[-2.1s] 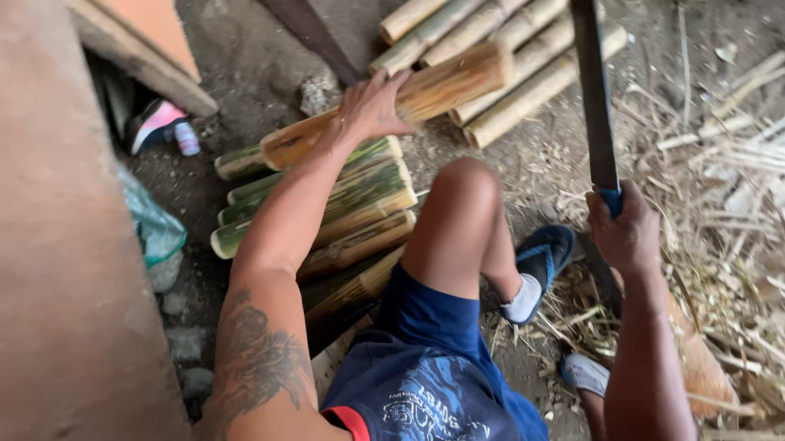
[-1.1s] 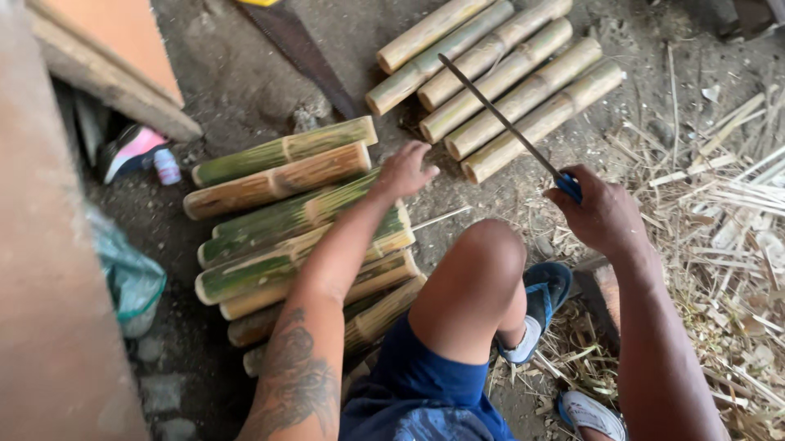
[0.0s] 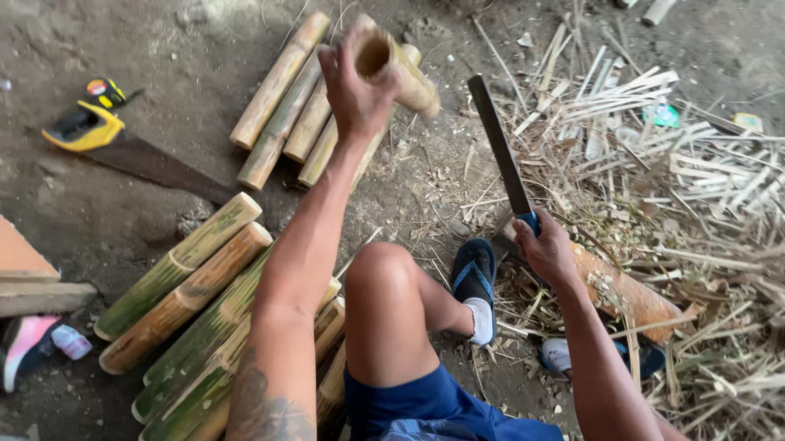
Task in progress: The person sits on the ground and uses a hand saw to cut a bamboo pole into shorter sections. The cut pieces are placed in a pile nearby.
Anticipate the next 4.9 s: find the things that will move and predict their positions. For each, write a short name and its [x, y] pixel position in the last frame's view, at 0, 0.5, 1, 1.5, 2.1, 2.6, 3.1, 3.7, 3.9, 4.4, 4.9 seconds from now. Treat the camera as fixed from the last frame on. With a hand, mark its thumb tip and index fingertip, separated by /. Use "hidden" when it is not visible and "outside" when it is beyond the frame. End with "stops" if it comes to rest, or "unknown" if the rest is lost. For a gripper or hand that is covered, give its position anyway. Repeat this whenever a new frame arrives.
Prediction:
machete with blue handle: [503, 156] [592, 222] [601, 234] [677, 219] [605, 193] [600, 225] [564, 255] [568, 235] [581, 250] [654, 211] [580, 199]
pale yellow bamboo section: [399, 74] [595, 173] [638, 190] [622, 192] [632, 190] [642, 202] [612, 199] [613, 195] [603, 186] [608, 195] [610, 198]
left hand: [399, 70]/[360, 32] [626, 96]/[577, 52] [647, 192]/[632, 108] [644, 189]/[615, 119] [648, 191]/[624, 123] [659, 205]/[637, 139] [632, 193]/[599, 125] [619, 204]/[588, 138] [591, 185]/[559, 118] [608, 207]/[594, 131] [612, 206]/[595, 134]
right hand: [515, 221]/[519, 221] [567, 289]/[575, 291] [571, 301]/[582, 292] [616, 278]/[613, 274] [576, 258]/[586, 259] [583, 259]/[597, 258] [548, 299]/[562, 302] [561, 273]/[571, 274] [556, 291]/[565, 299] [588, 270]/[592, 279] [558, 269]/[568, 268]

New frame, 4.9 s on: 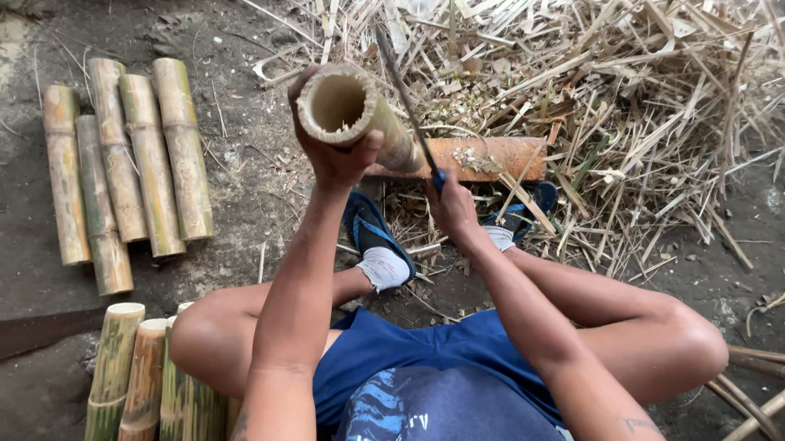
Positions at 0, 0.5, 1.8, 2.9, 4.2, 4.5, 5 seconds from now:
machete with blue handle: [408, 108] [487, 75] [432, 133] [442, 163] [408, 143] [329, 134] [430, 171]
pale yellow bamboo section: [370, 124] [366, 116] [351, 118] [319, 133] [326, 153] [320, 143] [319, 133]
left hand: [371, 133]/[316, 72] [372, 119]/[298, 71] [352, 114]/[276, 77] [253, 140]/[194, 111] [290, 172]/[222, 115] [284, 152]/[209, 114] [248, 157]/[192, 94]
right hand: [435, 182]/[444, 173] [453, 173]/[464, 163] [442, 190]/[458, 171] [456, 219]/[465, 208] [412, 176]/[413, 197] [390, 206]/[393, 203] [434, 212]/[441, 220]

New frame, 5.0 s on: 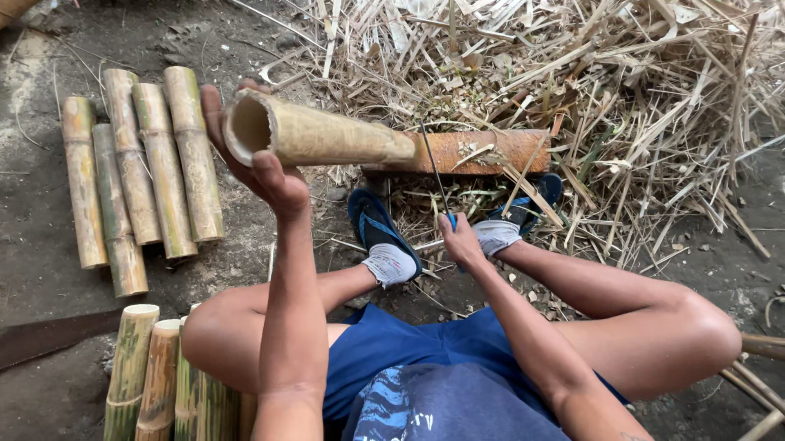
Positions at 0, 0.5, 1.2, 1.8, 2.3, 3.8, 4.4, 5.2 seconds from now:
machete with blue handle: [437, 174] [402, 125] [382, 155] [336, 131] [394, 164] [424, 149] [388, 157] [350, 152]
pale yellow bamboo section: [325, 137] [336, 152] [338, 163] [330, 147] [330, 148] [338, 152] [332, 152] [328, 148]
left hand: [257, 162]/[205, 104] [317, 165]/[263, 115] [306, 152]/[235, 125] [309, 146]/[233, 132] [300, 145]/[229, 137] [297, 171]/[244, 129] [289, 147]/[231, 124] [295, 165]/[228, 122]
right hand: [442, 214]/[450, 222] [418, 187]/[413, 199] [401, 183]/[402, 185] [385, 203]/[390, 198] [407, 202]/[413, 206] [427, 178]/[418, 193] [405, 190]/[409, 197] [392, 216]/[396, 211]

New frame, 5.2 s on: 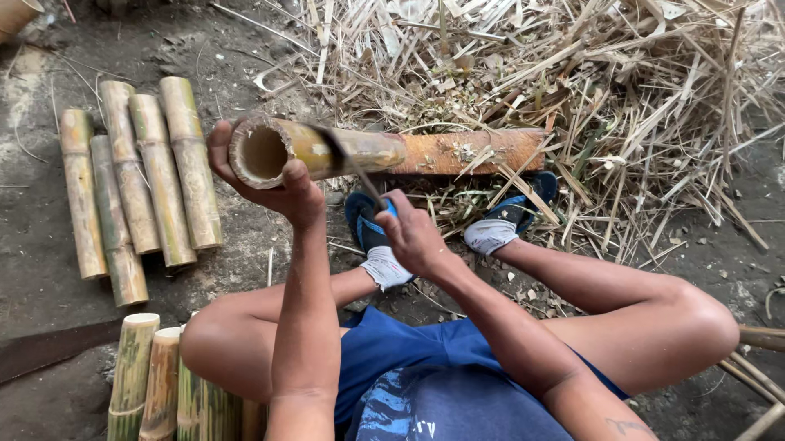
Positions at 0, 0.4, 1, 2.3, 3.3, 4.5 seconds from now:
machete with blue handle: [346, 157] [394, 139] [372, 165] [382, 158] [416, 151] [404, 148]
left hand: [289, 169]/[224, 129] [284, 185]/[236, 132] [269, 198]/[238, 128] [291, 169]/[231, 121] [296, 159]/[225, 129] [273, 168]/[221, 128]
right hand: [388, 219]/[392, 214] [419, 191]/[422, 209] [408, 215]/[409, 226] [396, 194]/[400, 198] [424, 187]/[426, 214] [423, 202]/[427, 214]

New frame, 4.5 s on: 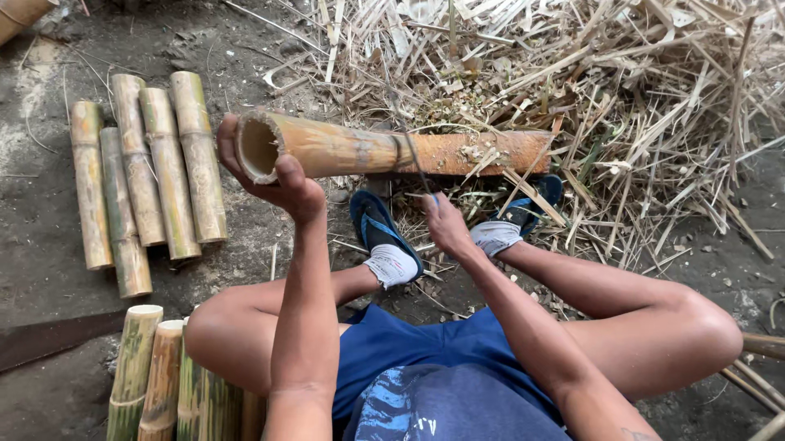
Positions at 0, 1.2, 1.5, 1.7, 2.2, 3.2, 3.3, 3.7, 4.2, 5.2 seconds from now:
machete with blue handle: [408, 145] [346, 124] [402, 171] [437, 171] [402, 126] [408, 154] [400, 181] [448, 162] [445, 172] [432, 89]
pale yellow bamboo section: [328, 149] [342, 149] [338, 154] [345, 159] [341, 150] [335, 131] [338, 159] [347, 117] [346, 85] [291, 80]
left hand: [278, 162]/[227, 122] [298, 164]/[261, 102] [275, 150]/[240, 104] [283, 165]/[253, 118] [282, 169]/[265, 111] [248, 146]/[243, 95] [246, 147]/[243, 94] [255, 106]/[225, 59] [328, 68]/[293, 17] [346, 104]/[288, 90]
right hand: [427, 199]/[431, 211] [404, 199]/[409, 206] [417, 204]/[423, 209] [441, 201]/[442, 218] [415, 192]/[419, 203] [418, 205]/[420, 202] [416, 210]/[420, 205] [451, 202]/[452, 217] [448, 222]/[461, 220] [440, 174]/[449, 158]

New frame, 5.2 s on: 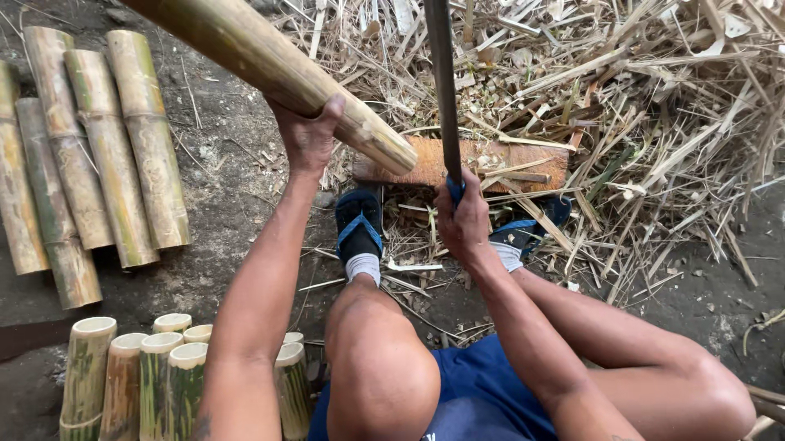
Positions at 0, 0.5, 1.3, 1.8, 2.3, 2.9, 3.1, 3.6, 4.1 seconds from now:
machete with blue handle: [444, 88] [431, 93] [405, 124] [405, 127] [420, 98] [422, 94] [410, 105] [418, 102] [411, 130]
pale yellow bamboo section: [270, 64] [268, 77] [281, 81] [300, 80] [258, 80] [257, 98] [262, 101] [258, 109] [260, 111]
left hand: [339, 103]/[265, 72] [332, 111]/[274, 77] [342, 128]/[305, 83] [359, 132]/[325, 84] [358, 122]/[279, 103] [359, 138]/[296, 115] [362, 140]/[299, 114] [357, 152]/[329, 126] [354, 154]/[315, 122]
right hand: [444, 189]/[457, 173] [440, 187]/[449, 176] [429, 187]/[439, 185] [430, 192]/[440, 189] [437, 196]/[445, 188] [436, 187]/[444, 180] [432, 187]/[438, 187] [436, 187]/[442, 180] [430, 198]/[444, 190]

